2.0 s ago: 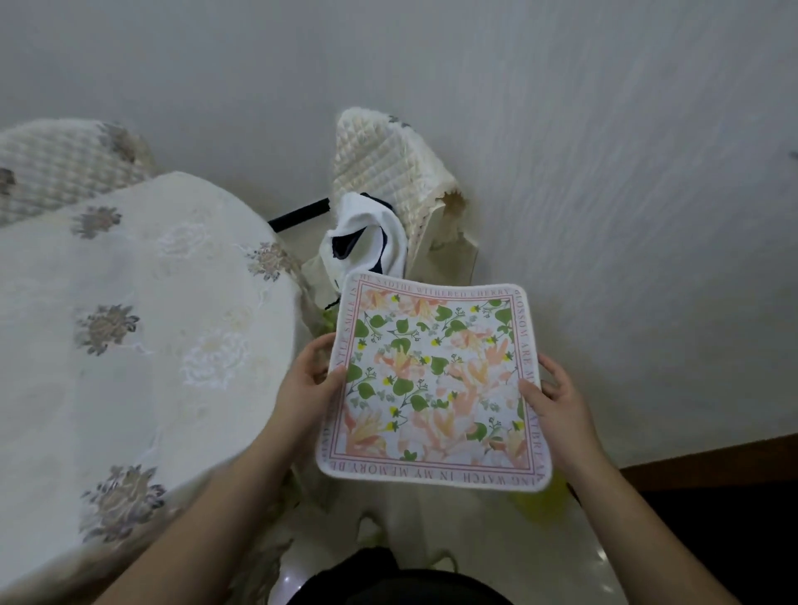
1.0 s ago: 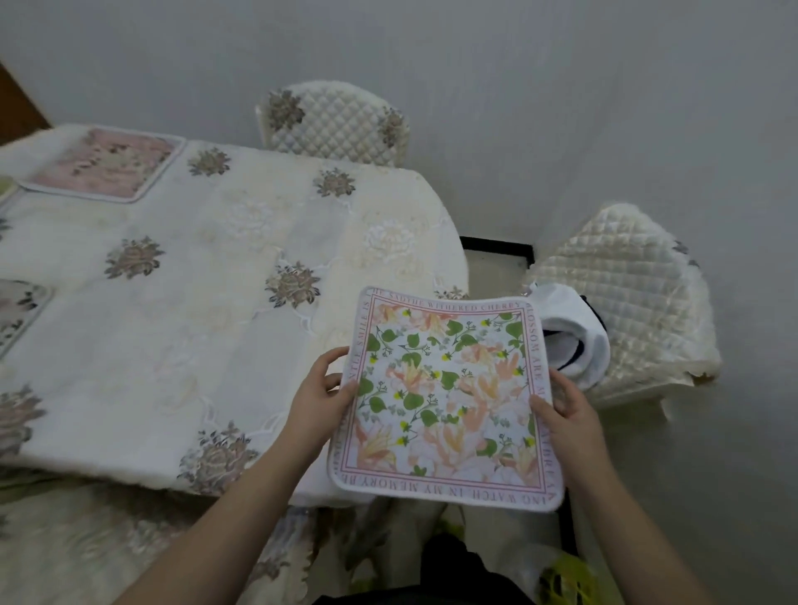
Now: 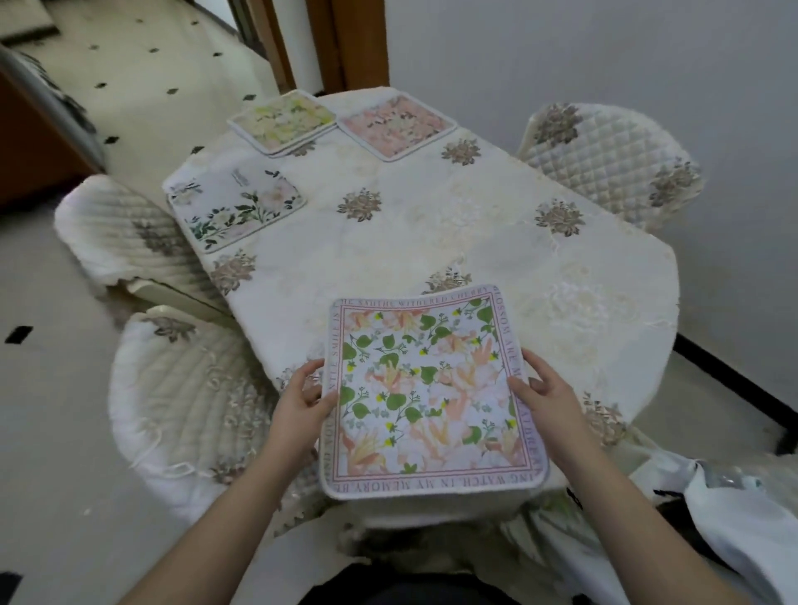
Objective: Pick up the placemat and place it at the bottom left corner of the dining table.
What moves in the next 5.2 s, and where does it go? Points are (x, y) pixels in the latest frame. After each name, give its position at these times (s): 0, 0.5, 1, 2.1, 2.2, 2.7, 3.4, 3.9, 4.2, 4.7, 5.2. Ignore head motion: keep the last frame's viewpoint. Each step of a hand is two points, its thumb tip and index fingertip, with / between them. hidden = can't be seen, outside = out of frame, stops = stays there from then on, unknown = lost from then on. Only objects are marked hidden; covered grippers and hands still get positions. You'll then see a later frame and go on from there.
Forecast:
pink-bordered placemat with peach lilies and green leaves: (426, 389) (356, 376) (347, 349) (352, 322) stops
left hand: (342, 389)/(328, 362) (280, 383)/(267, 363) (275, 366)/(265, 353) (286, 358)/(261, 351) (285, 350)/(254, 344) (304, 308)/(284, 291) (318, 296)/(303, 282) (305, 312)/(281, 297) (286, 331)/(268, 313) (334, 329)/(320, 310) (333, 343)/(314, 322)
right hand: (510, 379)/(515, 349) (430, 354)/(434, 326) (412, 316)/(406, 292) (407, 289)/(401, 273) (406, 291)/(405, 273) (346, 288)/(338, 272) (324, 288)/(319, 273) (362, 276)/(361, 255) (380, 270)/(384, 251) (339, 320)/(335, 305) (356, 318)/(352, 299)

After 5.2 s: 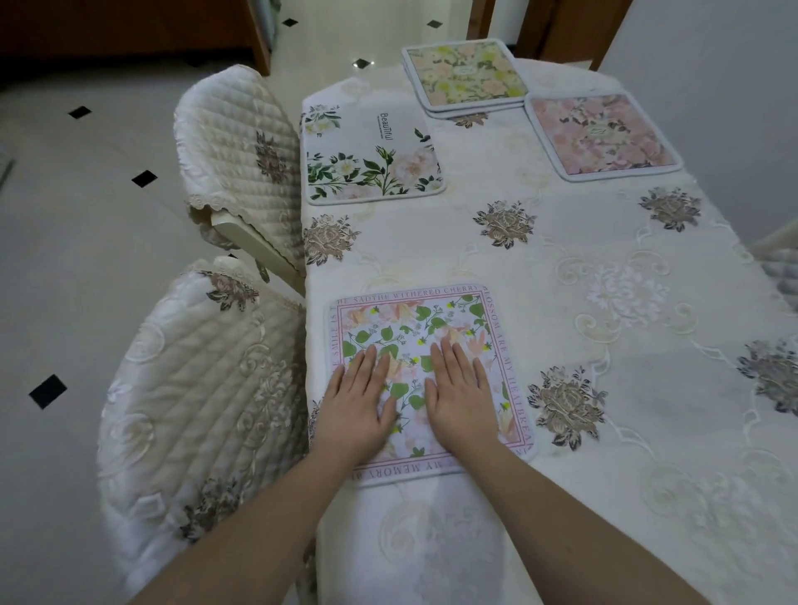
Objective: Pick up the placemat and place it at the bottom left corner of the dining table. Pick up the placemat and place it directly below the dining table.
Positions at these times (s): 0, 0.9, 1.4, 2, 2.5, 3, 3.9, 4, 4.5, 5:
left hand: (391, 394)/(382, 353) (375, 423)/(366, 384) (406, 468)/(401, 419) (373, 502)/(352, 432) (335, 577)/(333, 516) outside/(301, 565) outside outside outside outside
right hand: (432, 377)/(438, 345) (473, 415)/(491, 382) (432, 469)/(438, 430) (520, 474)/(543, 432) (458, 550)/(487, 504) outside/(432, 590) outside outside outside outside

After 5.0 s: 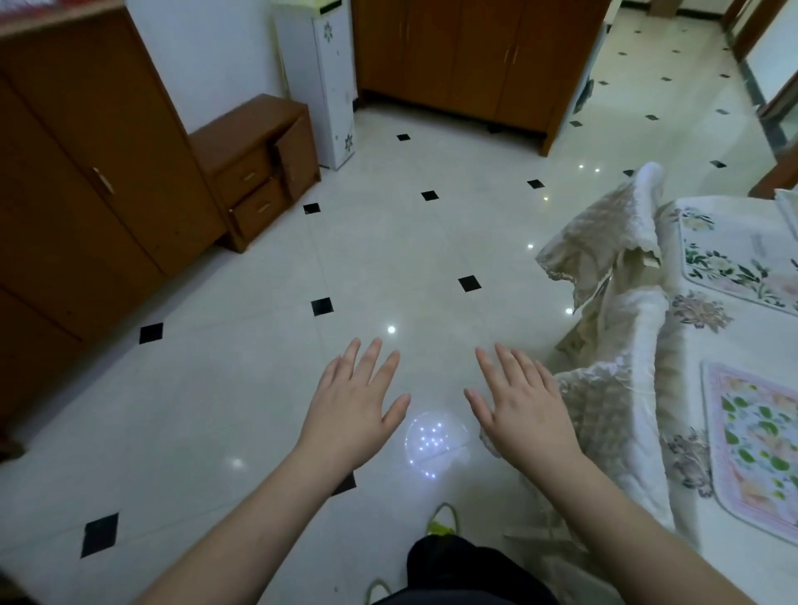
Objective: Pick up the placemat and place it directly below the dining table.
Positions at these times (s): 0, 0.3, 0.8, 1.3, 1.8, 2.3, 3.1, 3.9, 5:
left hand: (405, 390)/(394, 344) (440, 308)/(432, 275) (484, 243)/(479, 219) (476, 181)/(478, 168) (457, 149)/(461, 132) (505, 125)/(509, 112) (541, 77)/(546, 74) (646, 80)/(660, 74) (730, 71)/(747, 67)
right hand: (473, 390)/(489, 361) (500, 318)/(507, 302) (519, 259)/(525, 236) (501, 206)/(511, 186) (496, 168)/(507, 152) (532, 137)/(541, 126) (551, 92)/(561, 84) (656, 95)/(673, 91) (733, 83)/(753, 81)

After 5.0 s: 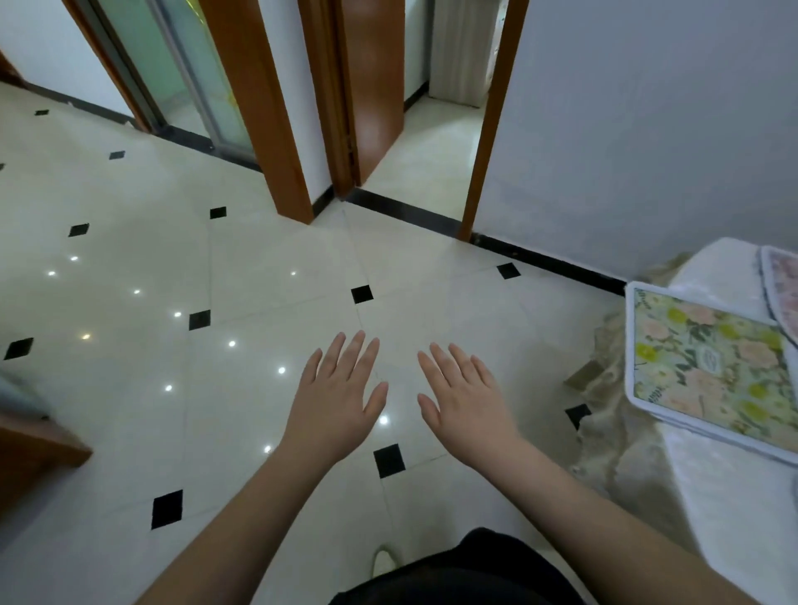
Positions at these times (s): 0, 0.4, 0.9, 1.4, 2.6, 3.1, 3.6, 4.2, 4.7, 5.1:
green placemat with yellow and pink flowers: (711, 362) (711, 362) (711, 362) (711, 362) (711, 362) (711, 362) (711, 362) (710, 357) (720, 346) (721, 345)
left hand: (382, 379)/(372, 334) (475, 311)/(473, 276) (603, 267)/(606, 238) (671, 271)/(686, 255) (705, 336)/(732, 345) (694, 346)/(723, 356) (692, 326)/(718, 340) (694, 319)/(728, 319) (714, 306)/(753, 298) (720, 306)/(720, 310)
right hand: (421, 390)/(424, 346) (515, 321)/(524, 291) (624, 292)/(641, 274) (693, 303)/(718, 296) (719, 352)/(754, 367) (697, 355)/(726, 365) (710, 368)/(741, 388) (705, 401)/(743, 435) (725, 403)/(757, 440) (721, 404)/(763, 416)

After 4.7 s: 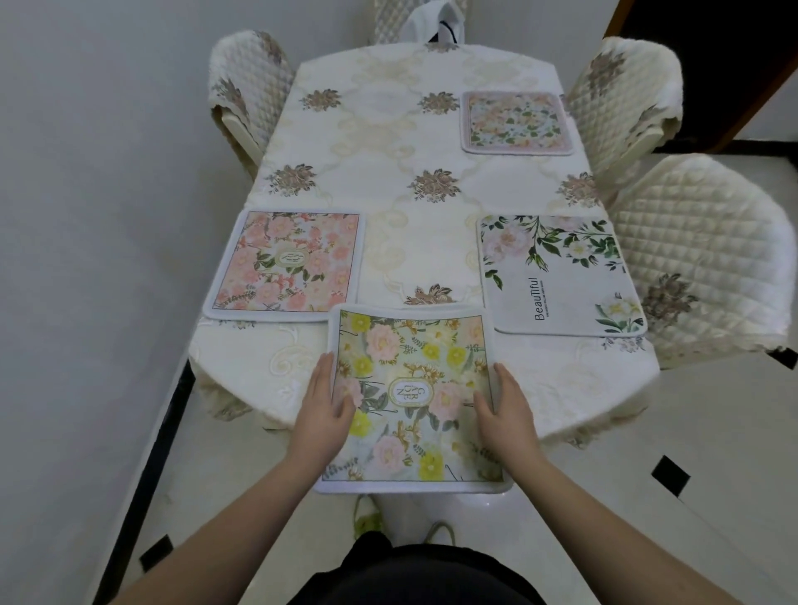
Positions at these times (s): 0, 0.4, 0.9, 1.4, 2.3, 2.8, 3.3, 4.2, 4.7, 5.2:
green placemat with yellow and pink flowers: (410, 393) (416, 395) (401, 395) (302, 424) outside outside outside outside outside (57, 48)
left hand: (347, 392)/(328, 353) (350, 388)/(346, 383) (317, 410)/(315, 387) (203, 462)/(180, 431) outside outside outside outside outside outside
right hand: (477, 391)/(497, 364) (486, 398)/(491, 368) (483, 394)/(488, 356) (394, 401)/(399, 354) (37, 575)/(10, 523) (77, 434)/(81, 379) (56, 326)/(59, 279) outside (79, 81)/(75, 42) (126, 42)/(130, 8)

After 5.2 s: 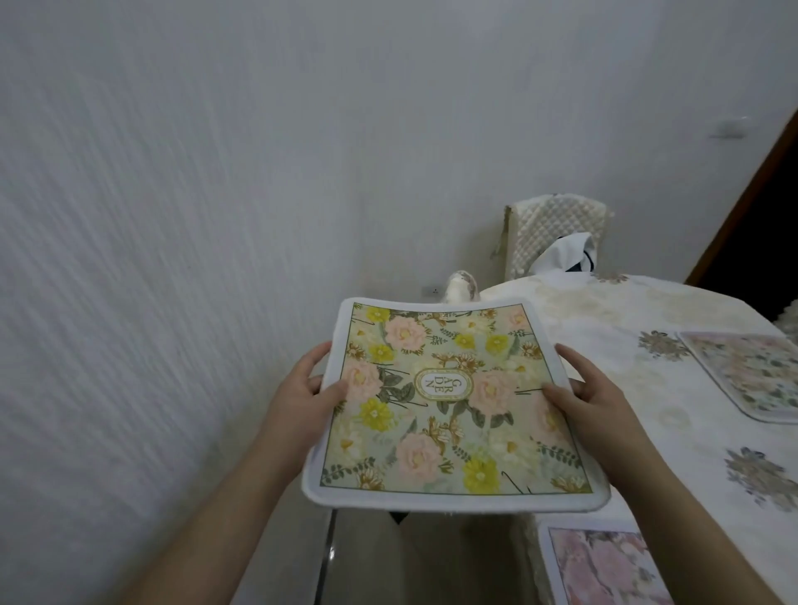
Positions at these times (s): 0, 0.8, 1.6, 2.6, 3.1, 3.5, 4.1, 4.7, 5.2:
green placemat with yellow and pink flowers: (444, 384) (498, 313) (563, 315) (576, 365) (564, 371) stops
left hand: (346, 382)/(337, 344) (426, 295)/(423, 277) (502, 303)/(507, 294) (514, 357)/(520, 358) (501, 363)/(505, 364) (504, 361)/(496, 360) (529, 344)/(542, 339) (529, 342)/(544, 341) (542, 336)/(552, 333)
right hand: (543, 383)/(549, 342) (575, 319)/(586, 293) (631, 320)/(643, 307) (651, 372)/(655, 371) (631, 378)/(631, 376) (624, 381)/(628, 371) (579, 404)/(606, 407) (560, 393)/(576, 395) (574, 398)/(585, 403)

